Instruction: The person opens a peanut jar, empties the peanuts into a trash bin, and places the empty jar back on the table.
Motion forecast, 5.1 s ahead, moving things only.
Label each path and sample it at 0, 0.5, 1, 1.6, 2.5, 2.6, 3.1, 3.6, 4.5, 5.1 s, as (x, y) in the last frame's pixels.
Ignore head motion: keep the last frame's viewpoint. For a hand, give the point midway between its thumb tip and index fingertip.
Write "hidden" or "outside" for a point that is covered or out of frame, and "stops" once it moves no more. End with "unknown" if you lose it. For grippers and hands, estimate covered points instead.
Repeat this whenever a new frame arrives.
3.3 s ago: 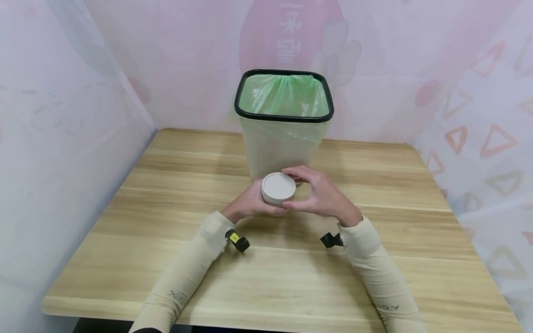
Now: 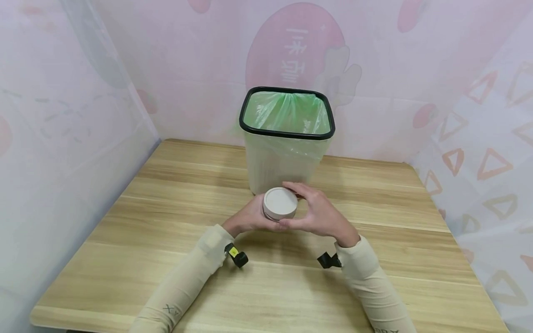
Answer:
clear plastic peanut jar: (279, 214) (280, 213) (279, 213) (279, 212) (268, 200) stops
round white jar lid: (281, 202) (281, 201) (281, 202) (283, 201) (305, 193) (305, 194) (301, 204) (293, 214) (292, 219) (292, 219)
left hand: (281, 212) (278, 212) (278, 213) (279, 212) (271, 205) stops
right hand: (275, 202) (270, 207) (270, 205) (272, 203) (295, 196) (296, 197) (292, 207) (286, 216) stops

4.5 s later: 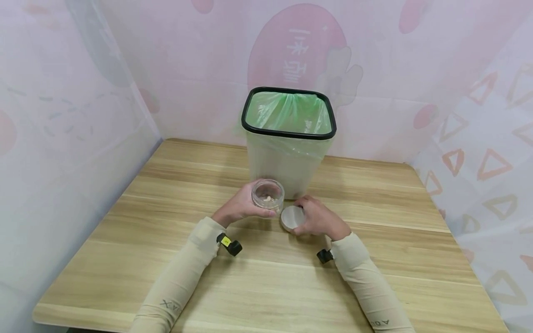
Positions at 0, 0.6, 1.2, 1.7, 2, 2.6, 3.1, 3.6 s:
clear plastic peanut jar: (268, 197) (268, 197) (268, 198) (262, 197) (254, 194) (242, 188) (230, 174) (222, 155)
left hand: (270, 201) (270, 201) (270, 202) (264, 200) (257, 198) (245, 191) (233, 179) (227, 162)
right hand: (287, 219) (287, 219) (286, 221) (287, 215) (294, 203) (311, 182) (329, 153) (330, 134)

